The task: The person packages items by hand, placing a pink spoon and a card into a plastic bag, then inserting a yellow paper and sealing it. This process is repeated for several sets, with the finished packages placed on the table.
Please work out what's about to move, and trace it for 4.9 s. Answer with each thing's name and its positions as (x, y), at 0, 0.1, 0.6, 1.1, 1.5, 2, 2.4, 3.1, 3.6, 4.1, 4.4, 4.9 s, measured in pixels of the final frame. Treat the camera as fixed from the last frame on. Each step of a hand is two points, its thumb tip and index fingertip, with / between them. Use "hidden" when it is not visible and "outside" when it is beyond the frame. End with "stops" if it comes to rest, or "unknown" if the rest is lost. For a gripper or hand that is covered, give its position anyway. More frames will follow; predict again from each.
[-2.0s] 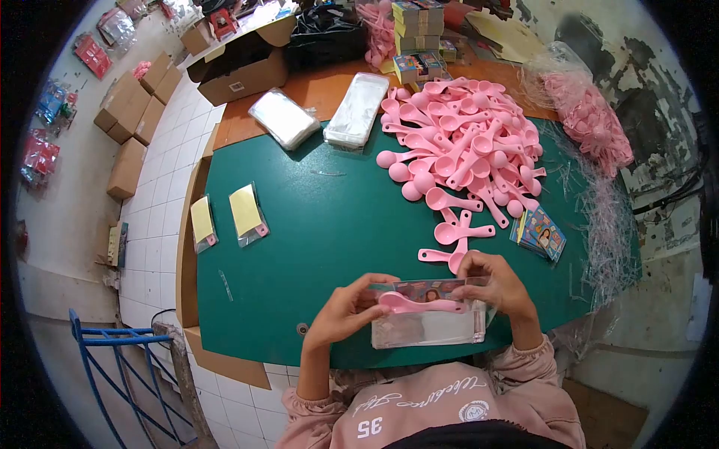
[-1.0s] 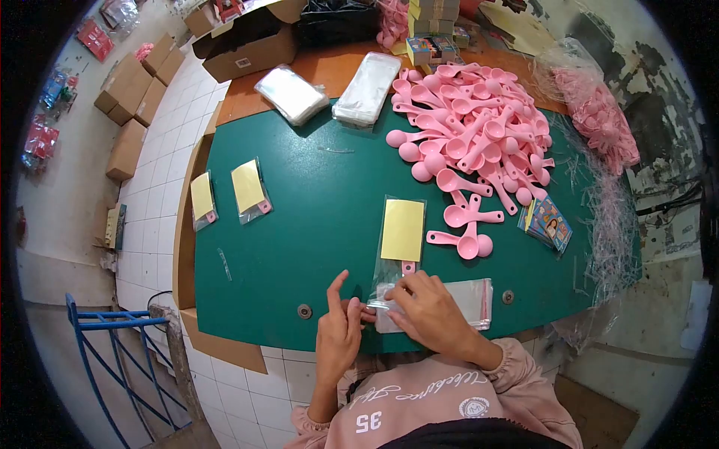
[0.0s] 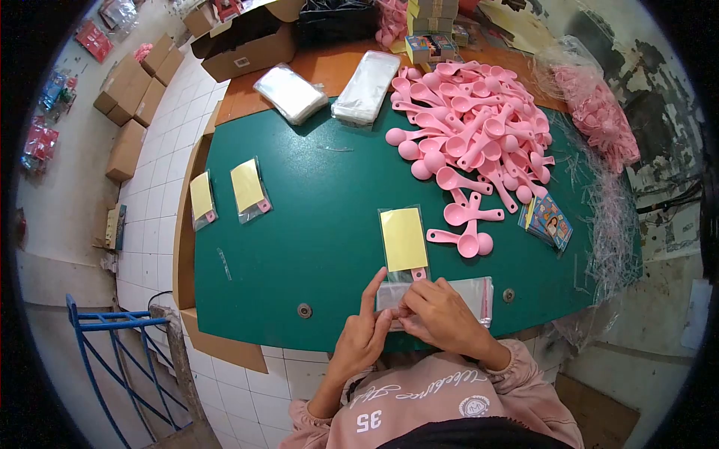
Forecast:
clear plastic bag: (403, 254) (403, 254) (403, 255) (411, 253) (420, 260) (422, 257) (420, 259) (225, 199) stops
pink plastic spoon: (418, 273) (419, 274) (416, 277) (425, 275) (436, 281) (439, 284) (439, 285) hidden hidden hidden hidden hidden
picture card with yellow back: (403, 238) (403, 239) (402, 242) (410, 241) (419, 249) (422, 249) (420, 252) (225, 194) stops
pink plastic spoon: (471, 214) (471, 214) (471, 214) (471, 214) (471, 214) (471, 214) (471, 214) (484, 212) (504, 282) (495, 266) (495, 265) (482, 273)
clear plastic bag: hidden hidden hidden hidden hidden hidden hidden (458, 302) (444, 296) (438, 306) stops
left hand: (388, 311)/(375, 273) (391, 306)/(378, 268) (391, 294)/(401, 286) (396, 292)/(410, 284) (398, 301)/(401, 291) (407, 292)/(402, 287) (406, 295)/(402, 269) (461, 298)/(463, 280) (450, 283)/(448, 274) (442, 281)/(437, 265) (446, 288)/(446, 277) (444, 292)/(445, 275)
right hand: (404, 322)/(407, 311) (405, 321)/(408, 311) (587, 221)/(585, 212) (436, 293)/(435, 276) (446, 294)/(447, 280) (444, 275)/(452, 272) (446, 279)/(447, 261) (508, 222)/(506, 212) (525, 261)/(531, 249) (526, 259)/(537, 246) (525, 260)/(538, 246) (506, 261)/(519, 245)

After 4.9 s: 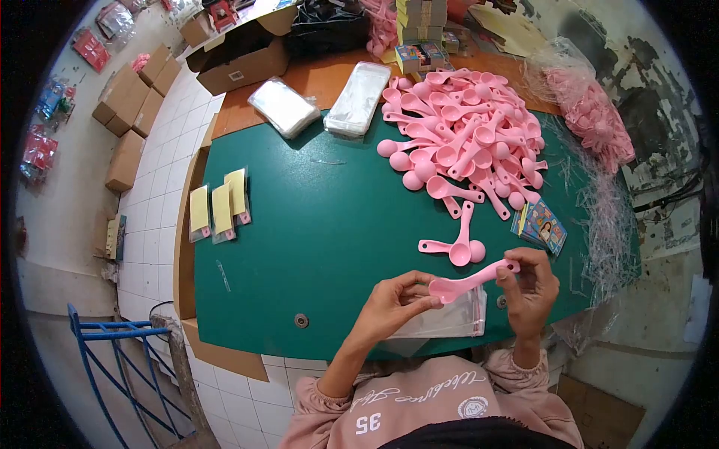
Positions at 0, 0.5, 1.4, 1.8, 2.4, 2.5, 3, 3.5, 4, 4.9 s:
pink plastic spoon: (472, 282) (441, 289) (387, 305) (393, 303) (416, 314) (418, 319) (423, 295) (410, 270) (410, 281) (412, 273)
clear plastic bag: (429, 314) (427, 308) (411, 284) (415, 289) (434, 301) (436, 305) (428, 288) (395, 251) (394, 260) (396, 257)
picture card with yellow back: (546, 228) (546, 228) (550, 229) (473, 255) (443, 295) (441, 300) (425, 281) (398, 235) (395, 246) (393, 242)
left hand: (435, 300)/(436, 284) (429, 290)/(441, 292) (401, 270)/(422, 270) (410, 270)/(426, 272) (429, 293)/(426, 249) (425, 307)/(421, 255) (400, 308)/(402, 267) (385, 303)/(371, 267) (388, 301)/(373, 261) (394, 313)/(410, 312)
right hand: (495, 270)/(508, 253) (464, 279)/(469, 261) (568, 229)/(570, 227) (504, 244)/(501, 227) (434, 290)/(431, 279) (439, 302)/(442, 293) (451, 283)/(450, 269) (411, 316)/(408, 301) (402, 326)/(404, 316) (421, 284)/(414, 274)

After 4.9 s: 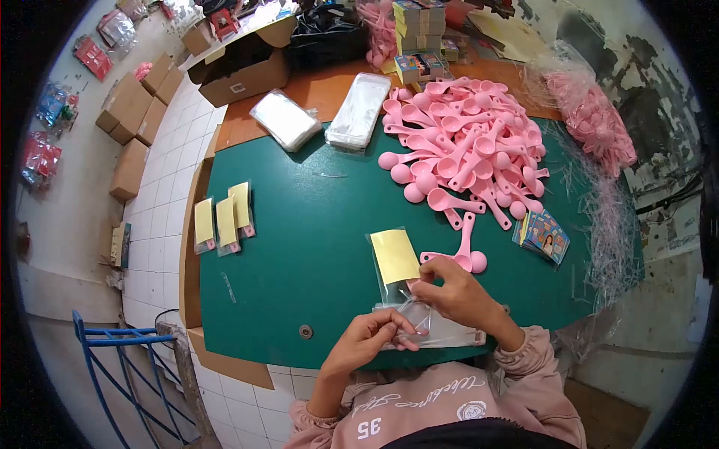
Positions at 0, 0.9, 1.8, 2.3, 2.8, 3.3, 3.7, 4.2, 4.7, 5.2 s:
pink plastic spoon: (413, 285) (418, 295) (264, 244) hidden hidden hidden hidden hidden hidden hidden
clear plastic bag: (397, 271) (401, 268) (244, 224) (231, 225) stops
picture card with yellow back: (394, 256) (401, 262) (242, 220) (231, 220) stops
pink plastic spoon: (465, 244) (465, 244) (464, 249) (481, 232) (494, 284) (496, 271) (480, 279) (461, 284) (412, 299) (387, 300)
clear plastic bag: hidden hidden (429, 321) (442, 318) (430, 307) (425, 295) (425, 304) (428, 306) (421, 298) (407, 284)
left hand: (396, 325)/(411, 323) (390, 302)/(380, 295) (250, 243)/(241, 228) (446, 304)/(448, 288) (441, 298)/(449, 286) (424, 285)/(421, 280) (433, 302)/(428, 287) (432, 299)/(436, 276) (422, 270)/(438, 276) (406, 256)/(422, 257)
right hand: (422, 296)/(415, 287) (420, 290)/(428, 283) (476, 240)/(466, 228) (502, 239)/(498, 232) (513, 269)/(512, 257) (510, 264)/(509, 252) (505, 262)/(517, 245) (479, 270)/(501, 257) (432, 326)/(431, 285) (568, 241)/(577, 236)

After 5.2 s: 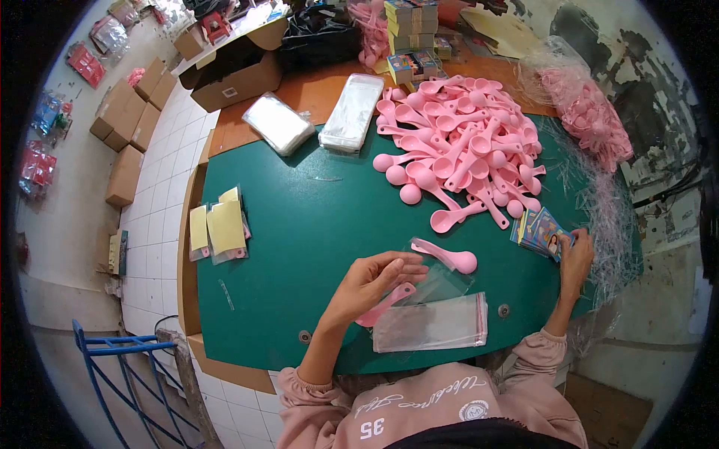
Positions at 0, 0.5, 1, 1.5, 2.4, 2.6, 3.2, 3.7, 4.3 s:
pink plastic spoon: (385, 305) (393, 309) (401, 326) (408, 329) (419, 316) (410, 265) (403, 292) (407, 294) (410, 292)
clear plastic bag: (404, 287) (413, 295) (431, 309) (430, 312) (427, 307) (426, 270) (387, 275) stops
picture card with yellow back: (548, 235) (470, 265) (439, 308) (439, 311) (422, 303) (414, 258) (383, 264) stops
left hand: (403, 260)/(419, 260) (416, 270)/(430, 270) (434, 294)/(439, 261) (433, 296)/(434, 246) (389, 325)/(390, 277) (390, 297)/(362, 258) (369, 320)/(361, 293) (377, 321)/(360, 281) (384, 319)/(407, 314)
right hand: (566, 238)/(575, 233) (492, 252)/(498, 244) (450, 301)/(458, 287) (448, 303)/(452, 287) (443, 303)/(443, 296) (438, 280)/(443, 262) (396, 340)/(395, 325) (397, 349)/(399, 338) (445, 318)/(443, 282)

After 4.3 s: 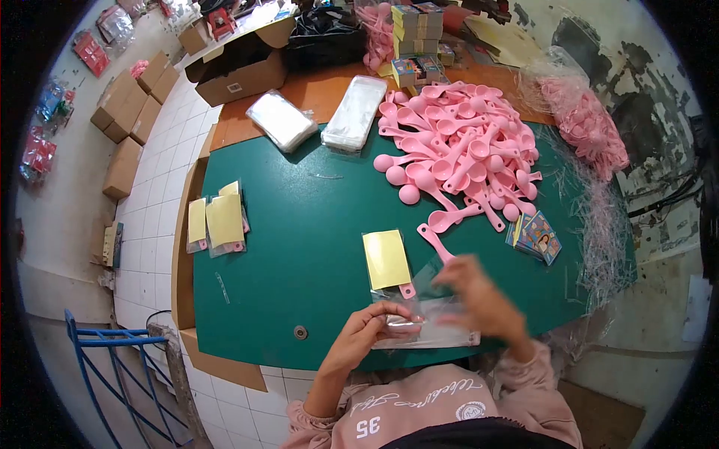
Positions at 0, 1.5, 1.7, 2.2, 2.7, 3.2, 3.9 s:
packaged pink spoon with card: (233, 189) (233, 189) (233, 189) (210, 197) (204, 204) stops
pink plastic spoon: (407, 290) (395, 290) (296, 232) hidden hidden hidden hidden
clear plastic bag: (389, 273) (376, 265) (280, 213) hidden hidden hidden hidden
picture card with yellow back: (386, 259) (374, 258) (278, 209) hidden hidden hidden hidden
pink plastic spoon: (438, 245) (438, 245) (438, 245) (442, 246) (434, 232) (476, 255) (452, 267)
left hand: (380, 315)/(404, 311) (362, 301)/(359, 271) (297, 264)/(285, 231) (215, 234)/(203, 219) (416, 285)/(410, 265) (429, 275)/(416, 243) (424, 267)/(433, 280)
right hand: (441, 316)/(439, 280) (419, 298)/(417, 273) (426, 297)/(423, 278) (453, 279)/(452, 266) (434, 240)/(441, 226) (494, 240)/(491, 227) (471, 249)/(479, 240)

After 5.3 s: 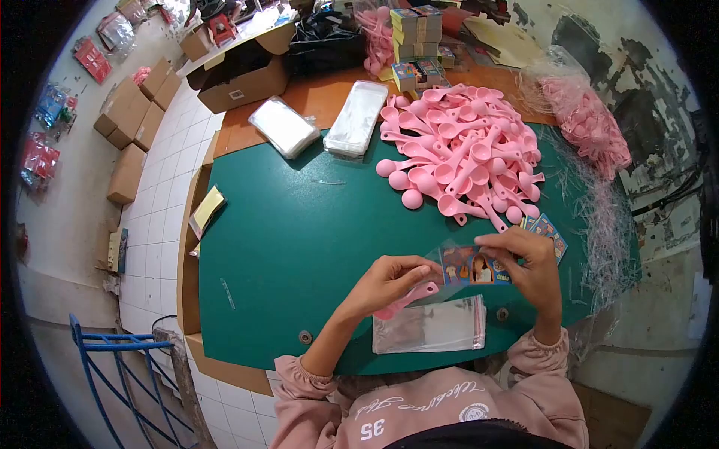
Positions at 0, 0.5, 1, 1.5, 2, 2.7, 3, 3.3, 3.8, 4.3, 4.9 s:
pink plastic spoon: (407, 300) (409, 304) (420, 265) (431, 258) (430, 227) (419, 260) (416, 260) (417, 262) (414, 266) (406, 275) (403, 276)
clear plastic bag: (425, 281) (435, 290) (433, 257) (441, 251) (449, 241) (408, 264) (406, 262) (404, 262) (409, 271) (410, 270) (402, 269)
picture card with yellow back: (475, 266) (441, 283) (424, 251) (427, 244) (433, 221) (396, 231) (394, 234) (396, 234) (395, 238) stops
left hand: (430, 268)/(440, 271) (427, 281)/(425, 227) (393, 269)/(403, 238) (393, 264)/(401, 240) (388, 236)/(397, 240) (397, 274)/(387, 249) (398, 300)/(378, 265) (389, 306)/(375, 276) (388, 308)/(378, 282) (381, 307)/(375, 287) (376, 307)/(369, 287)
right hand: (492, 250)/(486, 235) (438, 285)/(435, 266) (442, 257)/(451, 249) (448, 249)/(462, 246) (447, 239)/(454, 229) (421, 267)/(419, 240) (420, 267)/(427, 250) (417, 270)/(426, 260) (417, 274)/(421, 267) (423, 287)/(416, 275) (417, 290)/(415, 274)

